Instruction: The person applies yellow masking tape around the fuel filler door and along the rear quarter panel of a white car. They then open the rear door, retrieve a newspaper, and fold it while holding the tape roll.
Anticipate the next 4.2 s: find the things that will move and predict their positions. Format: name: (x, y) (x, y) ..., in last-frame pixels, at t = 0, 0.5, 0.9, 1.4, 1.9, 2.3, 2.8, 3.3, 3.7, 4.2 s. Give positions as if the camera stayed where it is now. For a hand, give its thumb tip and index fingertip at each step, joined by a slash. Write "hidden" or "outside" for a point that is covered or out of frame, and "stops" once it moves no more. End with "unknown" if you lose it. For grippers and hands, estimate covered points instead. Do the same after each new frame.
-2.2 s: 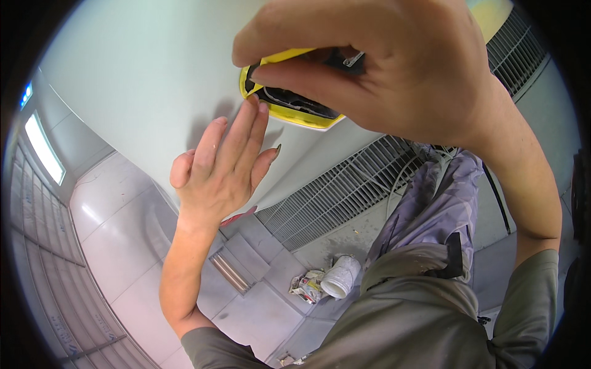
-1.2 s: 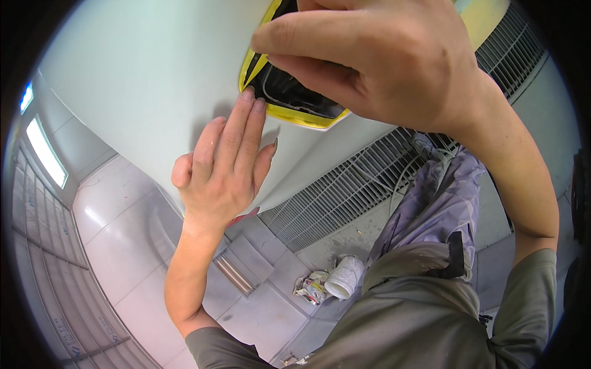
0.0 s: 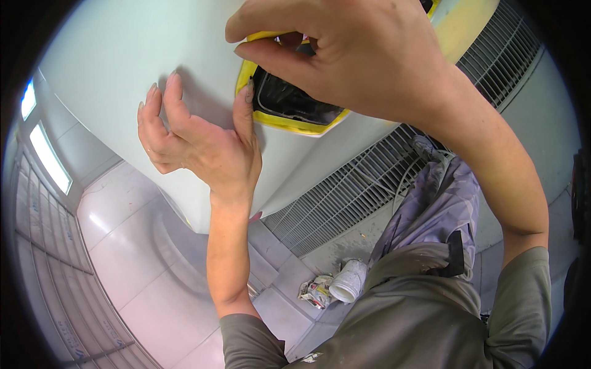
yellow masking tape roll: (277, 38) (279, 41) outside outside outside outside outside outside outside outside
left hand: (253, 85)/(172, 77) (249, 81)/(167, 74) (245, 79)/(161, 74) (251, 81)/(149, 76) (269, 12)/outside outside unknown
right hand: (271, 34)/(306, 36) (276, 42)/(308, 40) (367, 23)/(390, 17) outside outside outside outside outside outside outside

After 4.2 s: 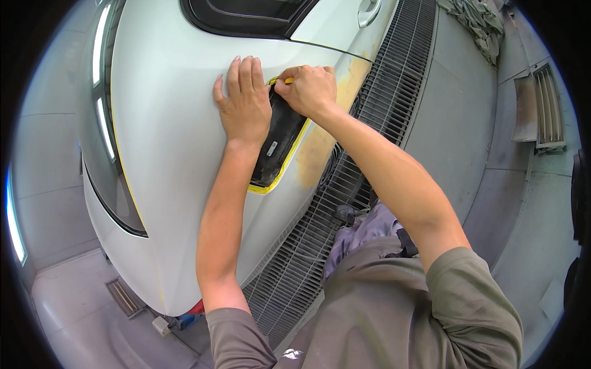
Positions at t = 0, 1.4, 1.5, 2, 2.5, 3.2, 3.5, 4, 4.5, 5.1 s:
yellow masking tape roll: (289, 81) (335, 107) (338, 118) (330, 93) (218, 99) (227, 118) (220, 117) (253, 117) (261, 126) (265, 90)
left hand: (264, 86)/(258, 61) (295, 109)/(281, 91) (323, 129)/(309, 117) (342, 144)/(336, 144) (357, 74)/(343, 79) (359, 65)/(344, 73) (358, 65)/(343, 74) (327, 102)/(312, 119) (325, 105)/(306, 119) (320, 113)/(304, 123)
right hand: (277, 83)/(283, 83) (340, 115)/(321, 95) (349, 131)/(327, 114) (356, 97)/(340, 126) (251, 62)/(265, 86) (255, 78)/(264, 88) (242, 72)/(257, 85) (282, 81)/(294, 101) (296, 92)/(303, 115) (305, 64)/(307, 93)

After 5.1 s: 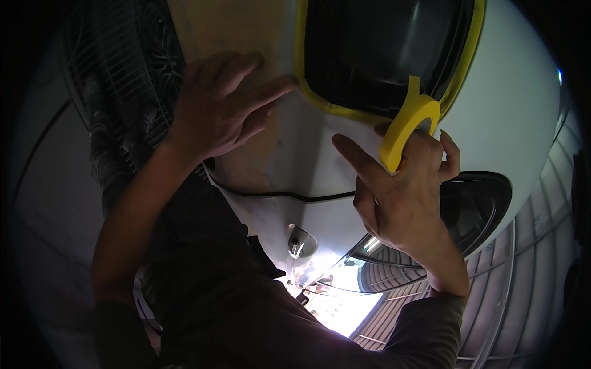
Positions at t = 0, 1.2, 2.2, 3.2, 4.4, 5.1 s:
yellow masking tape roll: (410, 131) (393, 162) (353, 180) (438, 124) (486, 63) (481, 75)
left hand: (263, 107)/(293, 83) (266, 114)/(302, 98) (302, 41)/(312, 4) (367, 111)/(388, 70) outside (357, 12)/outside
right hand: (367, 183)/(342, 147) (349, 204)/(325, 172) (323, 213)/(308, 189) (422, 161)/(425, 103) (493, 40)/(479, 23) (505, 59)/(498, 42)

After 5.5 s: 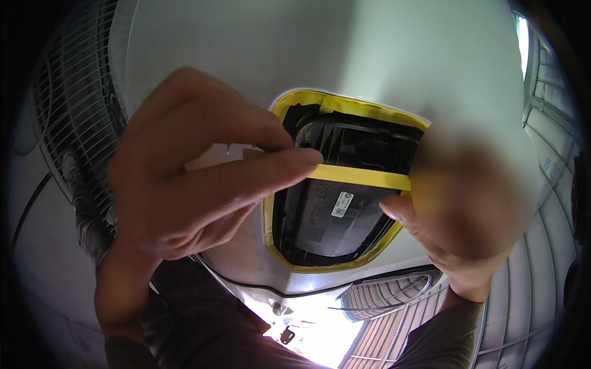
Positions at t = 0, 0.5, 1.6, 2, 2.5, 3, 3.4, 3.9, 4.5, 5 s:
yellow masking tape roll: (436, 189) (465, 175) hidden hidden hidden (473, 143) (474, 168) (472, 180) (485, 163) (485, 162)
left hand: (283, 175)/(298, 162) (292, 173)/(323, 148) (290, 108)/(308, 93) (284, 106)/(305, 88) (275, 106)/(300, 90) (227, 160)/(240, 109) (317, 158)/(310, 98) (330, 176)/(319, 104) (335, 182)/(315, 109) (335, 181)/(321, 105)
right hand: (388, 215)/(404, 155) (388, 179)/(400, 162) (414, 146)/(433, 100) (398, 134)/(418, 111) (417, 137)/(438, 112) (417, 121)/(427, 96) (481, 164)/(493, 137) (457, 181)/(470, 151) (411, 169)/(418, 141) (416, 166)/(420, 142)

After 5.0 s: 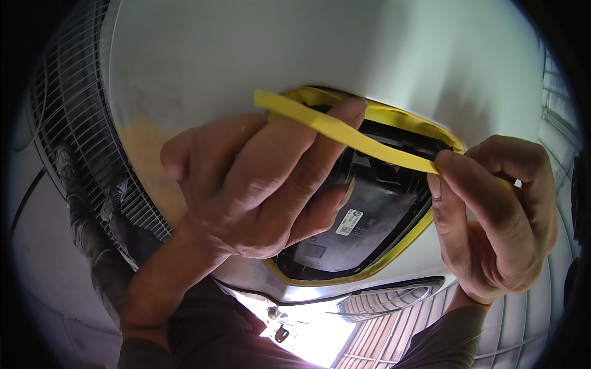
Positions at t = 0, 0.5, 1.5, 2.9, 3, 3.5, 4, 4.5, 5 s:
yellow masking tape roll: (503, 188) (490, 178) (456, 157) (473, 160) (473, 161) (474, 158) (483, 158) (489, 158) (487, 157)
left hand: (341, 197)/(330, 112) (344, 194)/(332, 108) (342, 192)/(326, 125) (355, 194)/(326, 109) (350, 185)/(327, 104) (293, 122)/(304, 94) (283, 111)/(293, 71) (263, 91)/(278, 68) (261, 95)/(280, 75)
right hand: (429, 185)/(439, 163) (437, 147)/(450, 110) (391, 113)/(390, 86) (414, 129)/(431, 117) (415, 127)/(432, 113) (420, 128)/(431, 115) (421, 117)/(437, 100) (430, 132)/(439, 117) (430, 129)/(441, 117)

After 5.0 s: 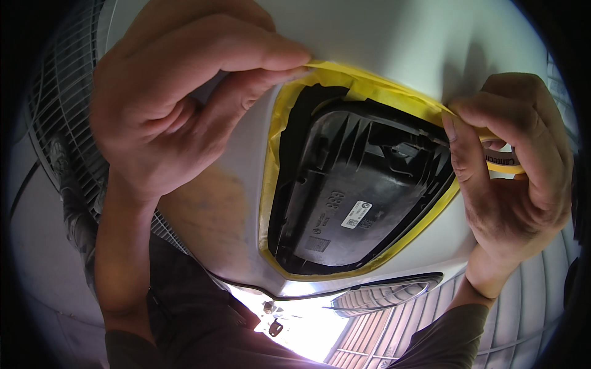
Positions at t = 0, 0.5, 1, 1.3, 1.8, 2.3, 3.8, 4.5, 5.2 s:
yellow masking tape roll: (500, 153) (504, 151) (501, 162) (489, 167) (478, 168) (475, 168) (472, 113) (441, 3) (440, 15)
left hand: (269, 77)/(293, 56) (300, 87)/(321, 77) (262, 96)/(304, 83) (316, 125)/(364, 82) (317, 137)/(362, 103) (369, 98)/(403, 74) (238, 54)/outside (256, 55)/(275, 32) (266, 69)/(284, 32)
right hand: (442, 122)/(456, 109) (448, 122)/(459, 110) (443, 125)/(448, 115) (432, 131)/(434, 112) (427, 130)/(428, 106) (425, 128)/(429, 104) (395, 183)/(392, 126) (362, 74)/(332, 17) (363, 97)/(322, 26)

